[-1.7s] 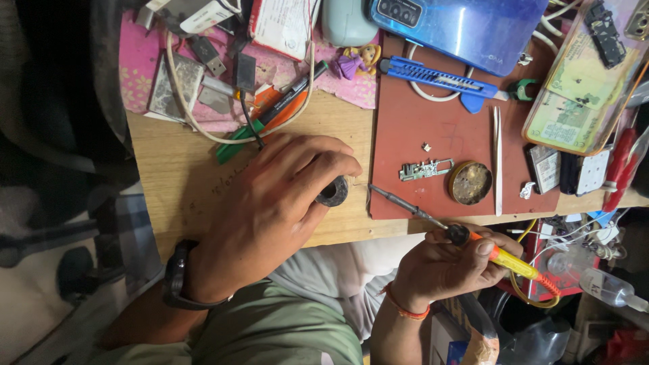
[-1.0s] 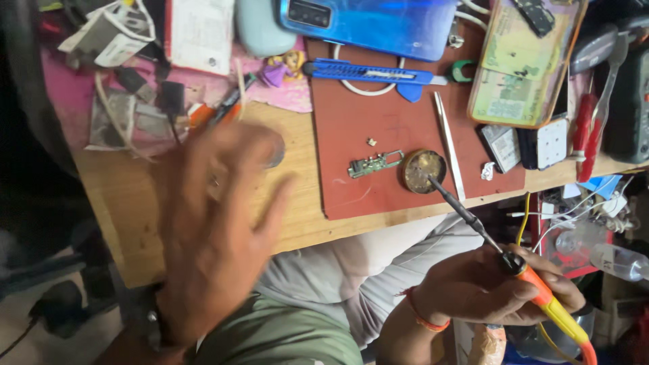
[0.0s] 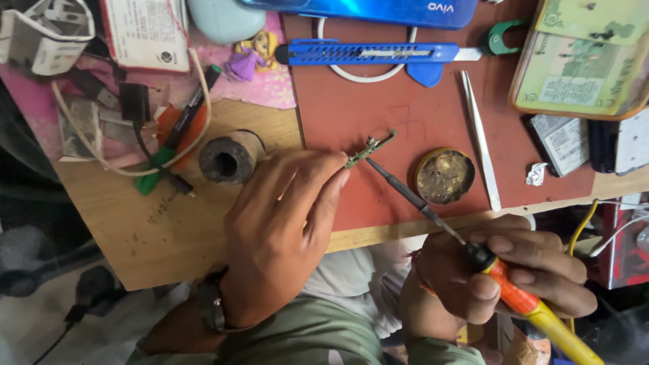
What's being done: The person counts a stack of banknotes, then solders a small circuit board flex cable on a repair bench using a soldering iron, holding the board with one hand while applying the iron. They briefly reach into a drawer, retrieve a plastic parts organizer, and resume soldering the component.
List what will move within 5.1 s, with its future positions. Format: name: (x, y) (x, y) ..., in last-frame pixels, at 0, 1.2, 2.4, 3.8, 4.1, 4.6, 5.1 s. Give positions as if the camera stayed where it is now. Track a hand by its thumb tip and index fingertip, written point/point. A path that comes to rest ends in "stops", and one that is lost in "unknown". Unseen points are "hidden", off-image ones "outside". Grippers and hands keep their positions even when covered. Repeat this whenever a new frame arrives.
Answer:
orange and yellow soldering iron: (482, 260) (470, 267) stops
right hand: (503, 264)/(522, 272) (482, 269)/(516, 278) (485, 269)/(514, 283) (487, 273)/(507, 286) (495, 268)/(508, 287) (487, 272)/(506, 277) (490, 283)/(515, 286)

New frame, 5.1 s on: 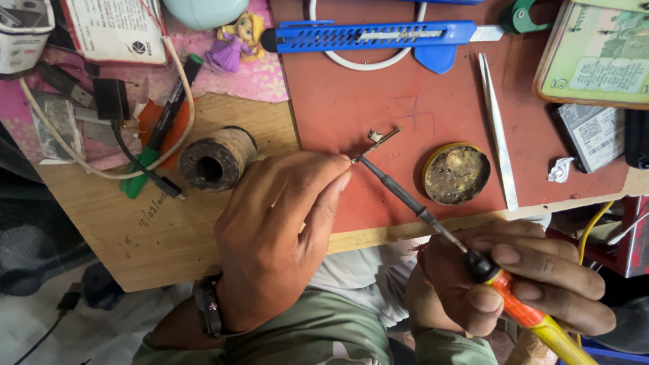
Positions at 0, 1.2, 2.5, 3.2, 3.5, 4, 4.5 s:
right hand: (501, 282)/(527, 282) (512, 281)/(537, 280) (504, 277)/(538, 280) (502, 266)/(539, 282) (500, 272)/(532, 283) (512, 270)/(541, 281) (525, 282)/(539, 287)

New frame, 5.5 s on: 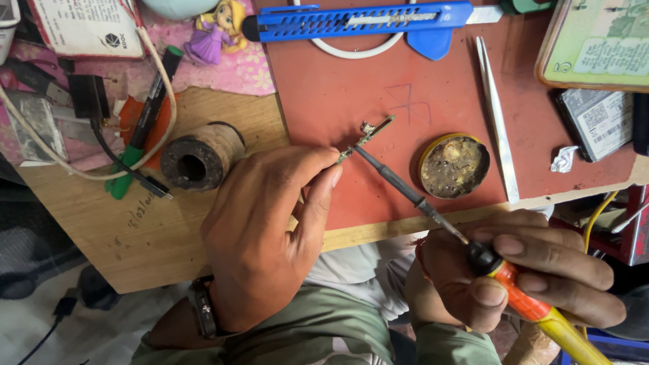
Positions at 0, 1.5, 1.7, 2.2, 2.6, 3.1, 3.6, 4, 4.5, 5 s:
right hand: (511, 274)/(534, 276) (512, 264)/(528, 277) (512, 261)/(530, 277) (506, 281)/(535, 279) (525, 265)/(530, 277) (529, 270)/(536, 280) (517, 255)/(538, 274) (516, 268)/(539, 277) (507, 271)/(523, 272) (537, 287)/(534, 277)

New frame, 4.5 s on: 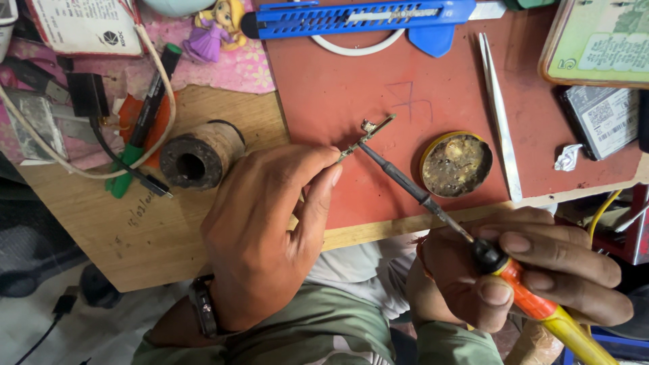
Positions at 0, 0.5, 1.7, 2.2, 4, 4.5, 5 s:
orange and yellow soldering iron: (490, 257) (491, 259) (489, 260) (487, 260) outside outside outside
right hand: (508, 270)/(523, 271) (538, 285)/(535, 275) (534, 284)/(535, 281) (518, 286)/(534, 280) outside outside (637, 313)/outside

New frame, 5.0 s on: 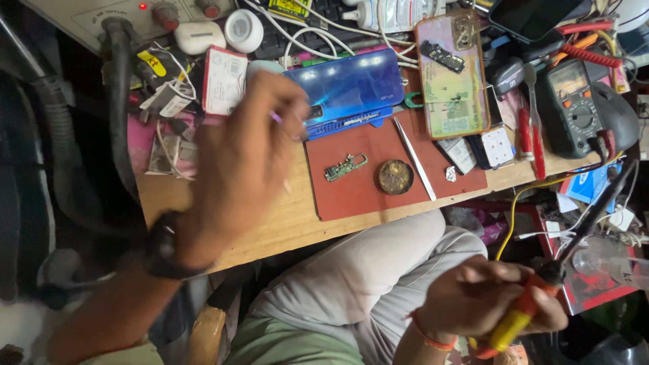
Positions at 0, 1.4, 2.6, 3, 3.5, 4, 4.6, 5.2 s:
orange and yellow soldering iron: (549, 276) (488, 251) (515, 283) (479, 242) (487, 226) (470, 224) (465, 238) (483, 251)
thin wire with white connector: (281, 137) (362, 201) (350, 238) (344, 246) (377, 238) (369, 242) (351, 251) (358, 258)
left hand: (296, 108)/(289, 99) (347, 202)/(350, 191) (364, 253)/(361, 225) (354, 244)/(359, 233) (335, 248)/(366, 238) (330, 256)/(358, 237) (342, 272)/(357, 237) (349, 264)/(347, 256)
right hand: (513, 265)/(532, 288) (389, 248)/(439, 260) (413, 275)/(448, 282) (409, 245)/(448, 224) (397, 247)/(459, 258) (378, 251)/(441, 256) (374, 266)/(435, 263) (397, 270)/(451, 274)

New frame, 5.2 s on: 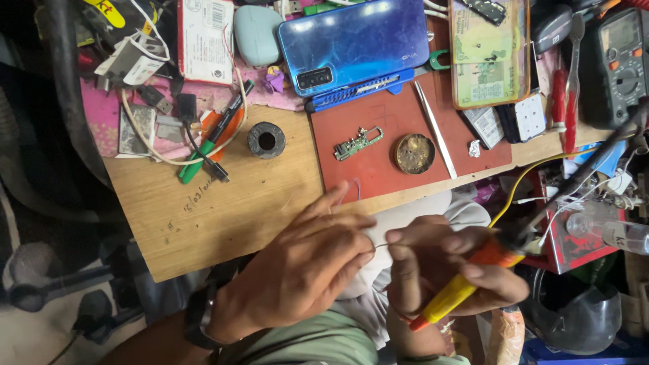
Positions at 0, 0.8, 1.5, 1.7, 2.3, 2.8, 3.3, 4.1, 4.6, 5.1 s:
orange and yellow soldering iron: (512, 239) (439, 133) (476, 226) (479, 243) (519, 271) (527, 254) (518, 212) (500, 198) (519, 213) (493, 202)
small green circuit board: (357, 144) (356, 145) (364, 175) stops
thin wire with white connector: (373, 247) (279, 207) (320, 210) (323, 207) (326, 208) (329, 206) (329, 208) (329, 211) (322, 209) (326, 218)
left hand: (367, 258)/(365, 250) (302, 200)/(305, 185) (338, 196)/(341, 177) (342, 189)/(343, 172) (348, 187)/(347, 170) (351, 188)/(351, 168) (353, 188)/(352, 166) (352, 191)/(353, 169) (347, 188)/(344, 168) (347, 195)/(345, 177)
right hand: (414, 257)/(473, 262) (336, 168)/(400, 149) (389, 231)/(445, 241) (399, 256)/(447, 261) (506, 306)/(517, 268) (522, 284)/(532, 249) (551, 243)/(521, 212) (550, 214)/(529, 186) (568, 211)/(558, 187) (508, 176)/(551, 193)

